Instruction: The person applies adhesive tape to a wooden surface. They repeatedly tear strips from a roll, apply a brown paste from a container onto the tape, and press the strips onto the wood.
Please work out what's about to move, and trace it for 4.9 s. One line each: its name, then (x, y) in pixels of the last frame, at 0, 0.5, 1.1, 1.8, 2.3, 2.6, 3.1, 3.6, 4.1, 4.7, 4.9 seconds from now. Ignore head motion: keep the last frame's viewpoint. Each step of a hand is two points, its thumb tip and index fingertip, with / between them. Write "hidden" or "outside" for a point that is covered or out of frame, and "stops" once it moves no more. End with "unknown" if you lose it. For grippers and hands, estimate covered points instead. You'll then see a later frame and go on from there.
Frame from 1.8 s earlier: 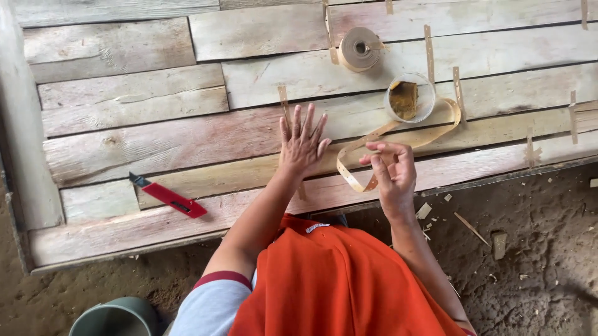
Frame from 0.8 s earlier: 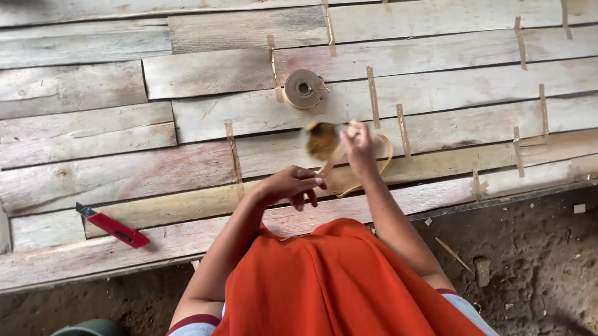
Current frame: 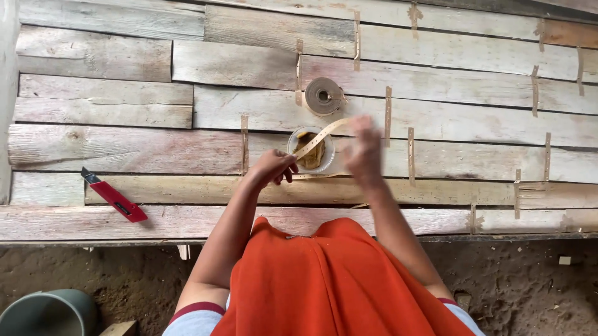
perforated brown tape strip: (316, 142) (300, 172) (345, 166) (357, 241) (405, 274) (421, 270) (404, 248) (404, 250) (401, 250) (399, 252) (394, 250)
left hand: (296, 159)/(296, 171) (289, 127)/(296, 142) (358, 200)/(357, 188) (348, 206)/(347, 202) (401, 218)/(401, 221) (393, 220)/(397, 214) (373, 216)/(381, 187) (380, 231)/(389, 202) (382, 214)/(383, 199) (381, 218)/(382, 198) (379, 218)/(382, 198)
right hand: (346, 144)/(353, 123) (296, 176)/(299, 152) (361, 146)/(355, 136) (377, 202)/(387, 196) (406, 217)/(395, 212) (421, 217)/(412, 215) (381, 209)/(375, 213) (377, 210)/(372, 214) (377, 221)/(374, 226) (382, 223)/(377, 233) (382, 219)/(380, 228)

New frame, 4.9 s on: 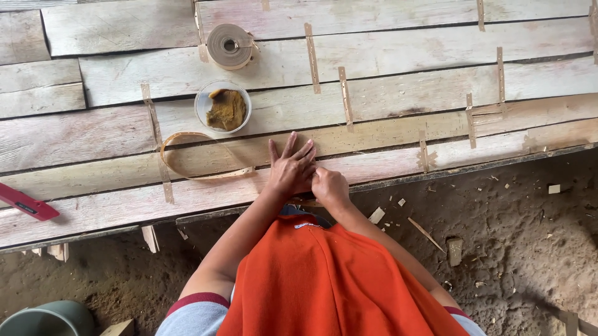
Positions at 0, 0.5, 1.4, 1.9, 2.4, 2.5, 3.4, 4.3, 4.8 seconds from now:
perforated brown tape strip: (312, 200) (320, 181) (321, 175) (323, 184) (324, 190) (326, 189) (320, 180) (325, 185) (326, 181)
left hand: (315, 171)/(315, 149) (317, 176)/(311, 136) (315, 177)/(306, 135) (318, 176)/(313, 143) (301, 162)/(308, 138) (300, 163)/(306, 136) (299, 162)/(307, 137) (312, 159)/(311, 146) (312, 158)/(311, 146)
right hand: (318, 172)/(318, 182) (324, 152)/(344, 137) (312, 150)/(327, 136) (315, 162)/(330, 145) (315, 168)/(336, 151) (315, 159)/(335, 142) (305, 145)/(329, 132) (314, 165)/(332, 149) (313, 178)/(333, 161)

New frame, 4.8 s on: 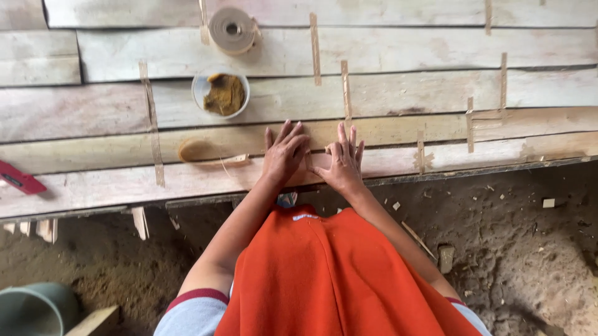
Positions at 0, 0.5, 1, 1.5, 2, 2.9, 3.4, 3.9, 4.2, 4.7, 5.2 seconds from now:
perforated brown tape strip: (320, 174) (325, 181) (259, 118) (231, 89) (208, 82) (92, 68) (109, 93) (10, 115) outside outside outside
left hand: (308, 150)/(308, 137) (322, 151)/(320, 121) (238, 154)/(253, 157) (178, 113)/(186, 127) (190, 97)/(194, 112) (118, 84)/(139, 76) (55, 44)/(81, 36) outside/(13, 49) outside outside outside
right hand: (307, 170)/(328, 154) (339, 120)/(333, 110) (311, 62)/(312, 48) (308, 64)/(314, 38) (184, 125)/(195, 89) (114, 38)/(126, 23) (106, 101)/(110, 83) outside outside outside outside

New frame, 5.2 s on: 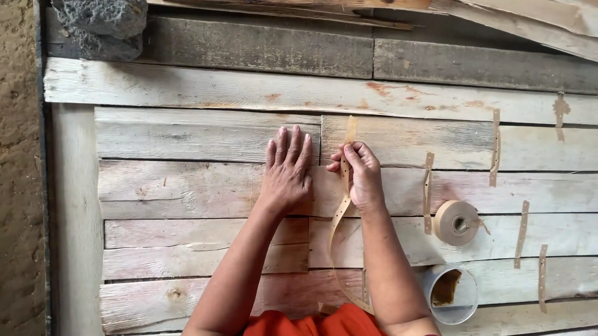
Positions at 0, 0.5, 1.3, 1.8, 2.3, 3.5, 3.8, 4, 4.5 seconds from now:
perforated brown tape strip: (343, 203) (343, 202) (340, 200) (356, 217) (349, 224) (331, 168) (324, 176) stops
left hand: (306, 177)/(310, 137) (305, 167)/(310, 134) (326, 131)/(317, 108) (320, 142)/(327, 124) (318, 148)/(327, 125) (326, 99)/(326, 96) (322, 102)/(320, 97) (322, 102)/(320, 99) (321, 94)/(315, 86)
right hand: (348, 145)/(343, 147) (340, 142)/(335, 144) (331, 139)/(326, 142) (344, 153)/(351, 146) (333, 178)/(344, 155) (330, 166)/(326, 165) (320, 165)/(318, 168) stops

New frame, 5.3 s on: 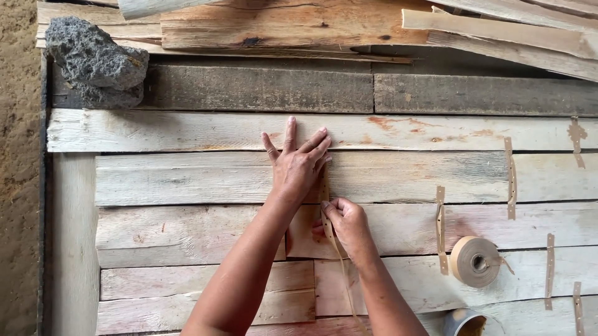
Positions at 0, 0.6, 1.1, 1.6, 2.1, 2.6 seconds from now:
perforated brown tape strip: (329, 229) (330, 233) (330, 231) (332, 239) (338, 253) (343, 261)
left hand: (328, 157)/(328, 137) (328, 181)/(328, 138) (326, 186)/(336, 162) (332, 195)/(335, 163) (333, 198)/(336, 161) (330, 205)/(343, 170)
right hand: (321, 202)/(320, 212) (320, 203)/(317, 215) (327, 205)/(325, 214) (325, 215)/(322, 223) (322, 220)/(325, 235) (325, 219)/(324, 232)

